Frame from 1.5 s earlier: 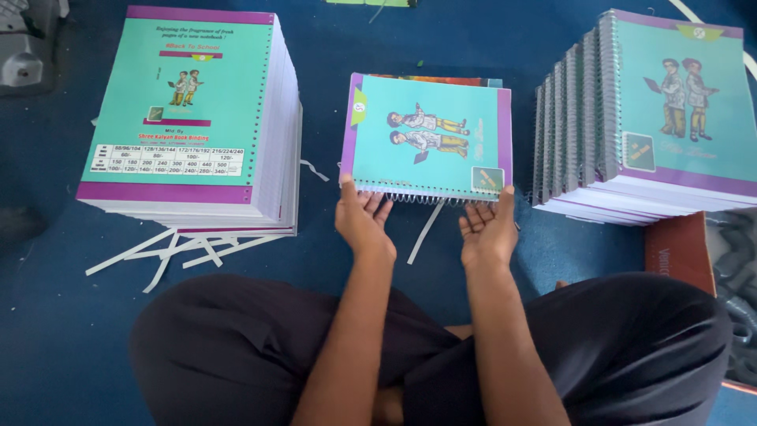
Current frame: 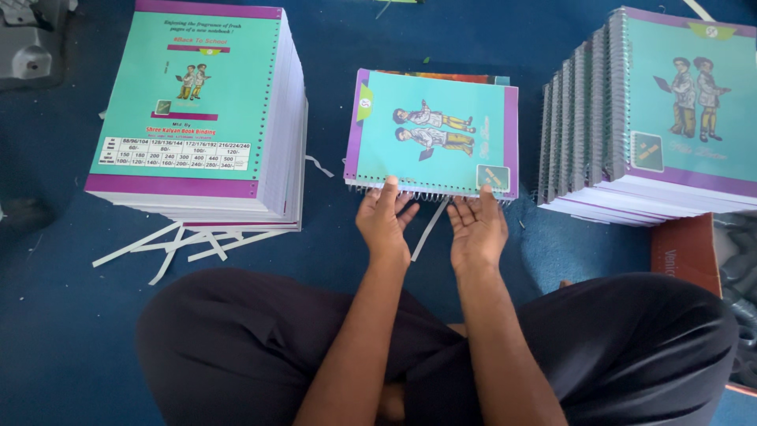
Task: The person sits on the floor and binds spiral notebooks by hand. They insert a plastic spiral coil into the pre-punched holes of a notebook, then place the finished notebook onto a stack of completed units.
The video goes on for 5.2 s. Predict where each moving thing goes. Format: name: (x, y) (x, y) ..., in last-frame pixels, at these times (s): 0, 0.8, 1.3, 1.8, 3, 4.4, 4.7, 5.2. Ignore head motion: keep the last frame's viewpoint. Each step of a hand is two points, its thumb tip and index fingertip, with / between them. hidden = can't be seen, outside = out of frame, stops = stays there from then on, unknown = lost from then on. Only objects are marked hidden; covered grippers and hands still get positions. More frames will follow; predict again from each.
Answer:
teal and purple spiral-bound notebook: (433, 134) (432, 134) (434, 134) (438, 133) (439, 180) (432, 174) stops
left hand: (391, 178)/(393, 181) (352, 181)/(355, 174) (354, 184)/(360, 177) (371, 172)/(342, 148) (370, 163)/(355, 146) (520, 166)/(547, 134) (524, 169)/(535, 146) (528, 165)/(532, 152)
right hand: (488, 188)/(479, 184) (489, 188)/(478, 186) (493, 194)/(483, 185) (504, 203)/(536, 164) (530, 168)/(545, 151) (516, 176)/(517, 157) (520, 180)/(530, 155) (540, 174)/(532, 166)

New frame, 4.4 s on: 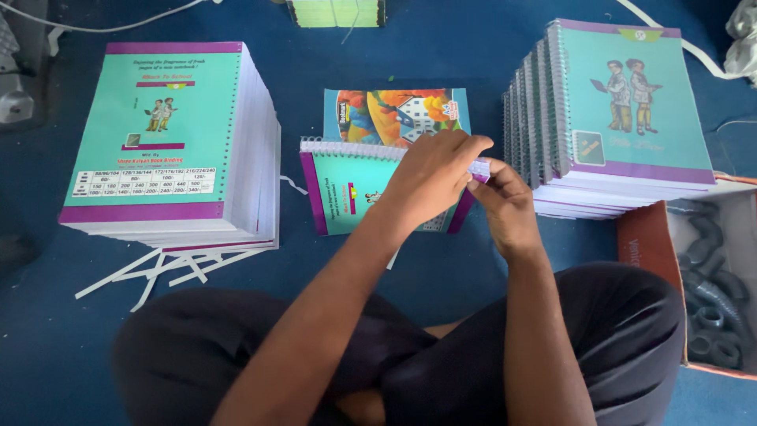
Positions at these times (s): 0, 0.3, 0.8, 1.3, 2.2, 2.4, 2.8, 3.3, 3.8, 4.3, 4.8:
left hand: (469, 173)/(487, 142) (474, 175)/(481, 153) (477, 170)/(478, 159) (476, 170)/(478, 160) (481, 172)/(486, 165) (479, 175)/(486, 170) (476, 175)/(479, 167) (478, 174)/(482, 160) (482, 182)/(475, 169) (476, 182)/(486, 148) (334, 173)/(330, 151)
right hand: (472, 182)/(471, 164) (476, 186)/(483, 162) (492, 178)/(484, 172) (488, 174)/(481, 169) (493, 167)/(485, 163) (493, 169)/(486, 164) (494, 169)/(485, 163) (496, 169)/(489, 165) (495, 170)/(491, 174) (480, 187)/(495, 145) (458, 187)/(469, 171)

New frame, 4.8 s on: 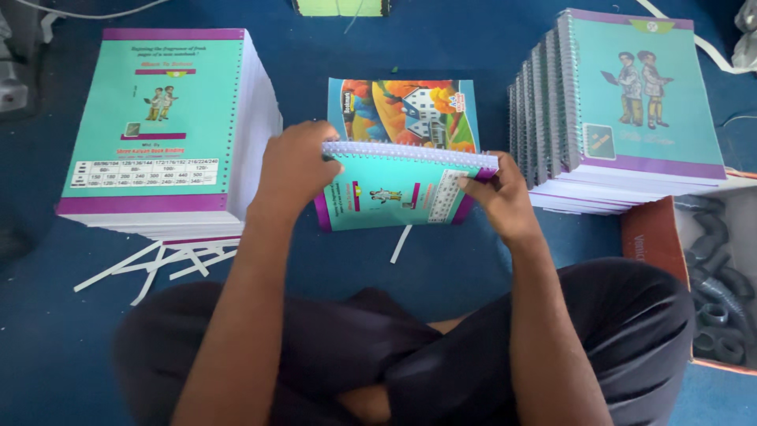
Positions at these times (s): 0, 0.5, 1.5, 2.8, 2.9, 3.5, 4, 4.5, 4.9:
teal and purple spiral-bound notebook: (402, 185) (405, 173) (400, 181) (349, 136) (361, 148) (407, 179) (395, 188) stops
left hand: (336, 166)/(331, 143) (335, 166)/(324, 143) (346, 170)/(334, 176) (358, 112)/(348, 40) (366, 128)/(381, 68) (416, 173)/(439, 158) (418, 176)/(431, 164) (433, 180)/(451, 148) (480, 180)/(498, 145)
right hand: (462, 180)/(473, 164) (470, 173)/(481, 159) (453, 202)/(455, 184) (401, 251)/(407, 212) (419, 219)/(434, 194) (454, 190)/(510, 139) (447, 198)/(463, 177) (461, 190)/(475, 165) (468, 193)/(472, 167)

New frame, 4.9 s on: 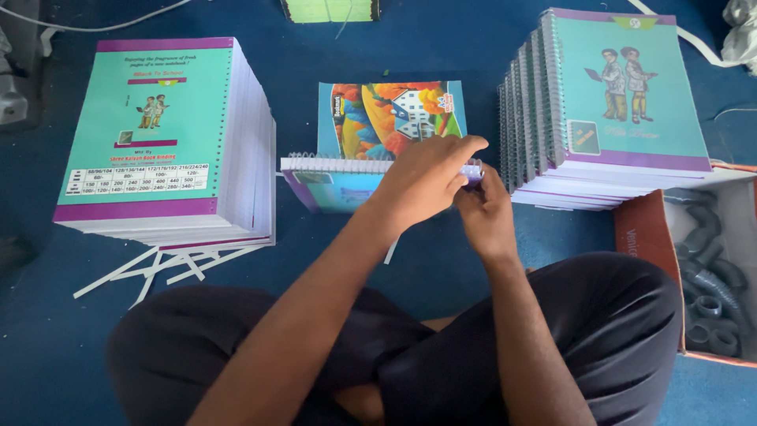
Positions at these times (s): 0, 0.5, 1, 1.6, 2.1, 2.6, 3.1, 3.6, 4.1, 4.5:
left hand: (467, 176)/(482, 141) (465, 184)/(472, 146) (472, 175)/(470, 163) (472, 174)/(471, 163) (469, 176)/(474, 162) (473, 180)/(476, 179) (473, 172)/(485, 160) (468, 187)/(474, 181) (472, 184)/(485, 160) (472, 176)/(469, 165)
right hand: (457, 190)/(461, 164) (461, 191)/(463, 161) (484, 180)/(476, 171) (487, 176)/(479, 167) (483, 177)/(475, 167) (485, 172)/(477, 163) (491, 169)/(483, 163) (490, 172)/(480, 163) (490, 169)/(481, 166) (482, 169)/(478, 164)

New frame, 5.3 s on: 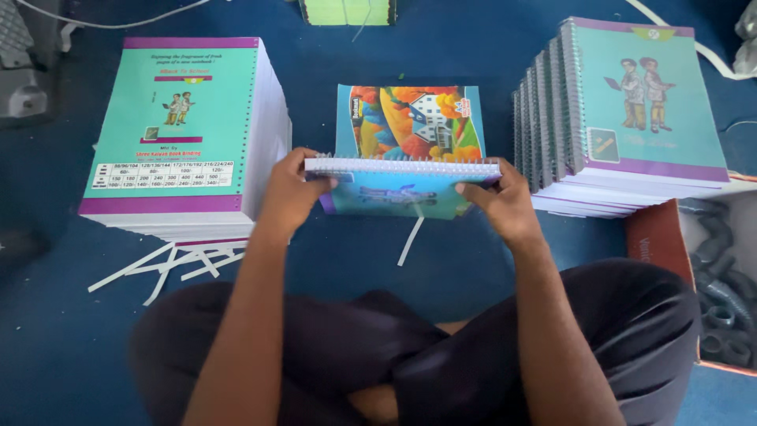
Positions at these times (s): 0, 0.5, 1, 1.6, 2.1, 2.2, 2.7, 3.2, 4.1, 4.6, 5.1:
teal and purple spiral-bound notebook: (401, 187) (411, 182) (410, 182) (403, 182) (412, 179) (424, 168) (567, 74) (696, 64) (666, 85) stops
left hand: (338, 181)/(329, 160) (352, 178)/(338, 159) (352, 188)/(343, 162) (349, 188)/(341, 163) (350, 167)/(297, 139) (344, 160)/(292, 135) (492, 120)/(497, 106) (636, 68)/(636, 71) (614, 81)/(604, 89) (621, 77)/(606, 82) (616, 77)/(605, 78)
right hand: (460, 188)/(469, 173) (466, 183)/(473, 171) (465, 183)/(496, 149) (420, 180)/(412, 150) (429, 169)/(418, 142) (439, 157)/(433, 130) (651, 51)/(633, 26) outside/(748, 57) (721, 86)/(742, 76) (726, 83)/(741, 70) (720, 82)/(752, 64)

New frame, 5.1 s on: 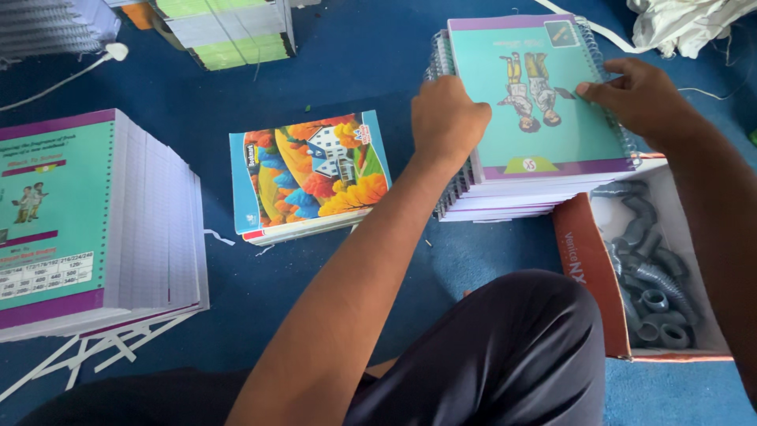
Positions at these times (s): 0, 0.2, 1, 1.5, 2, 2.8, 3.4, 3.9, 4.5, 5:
left hand: (475, 106)/(468, 106) (475, 126)/(468, 128) (472, 125)/(465, 125) (425, 122)/(427, 110) (261, 212)/(275, 178) (252, 251)/(246, 233) (126, 200)/(110, 188) (115, 221)/(68, 203) (104, 215)/(65, 205) (74, 211)/(39, 187)
right hand: (581, 91)/(610, 68) (575, 97)/(610, 71) (567, 91)/(613, 63) (561, 38)/(611, 9) (360, 117)/(376, 105) (326, 224)/(329, 201) (330, 226)/(328, 199) (330, 226)/(330, 199) (329, 227)/(331, 200) (195, 252)/(193, 234)

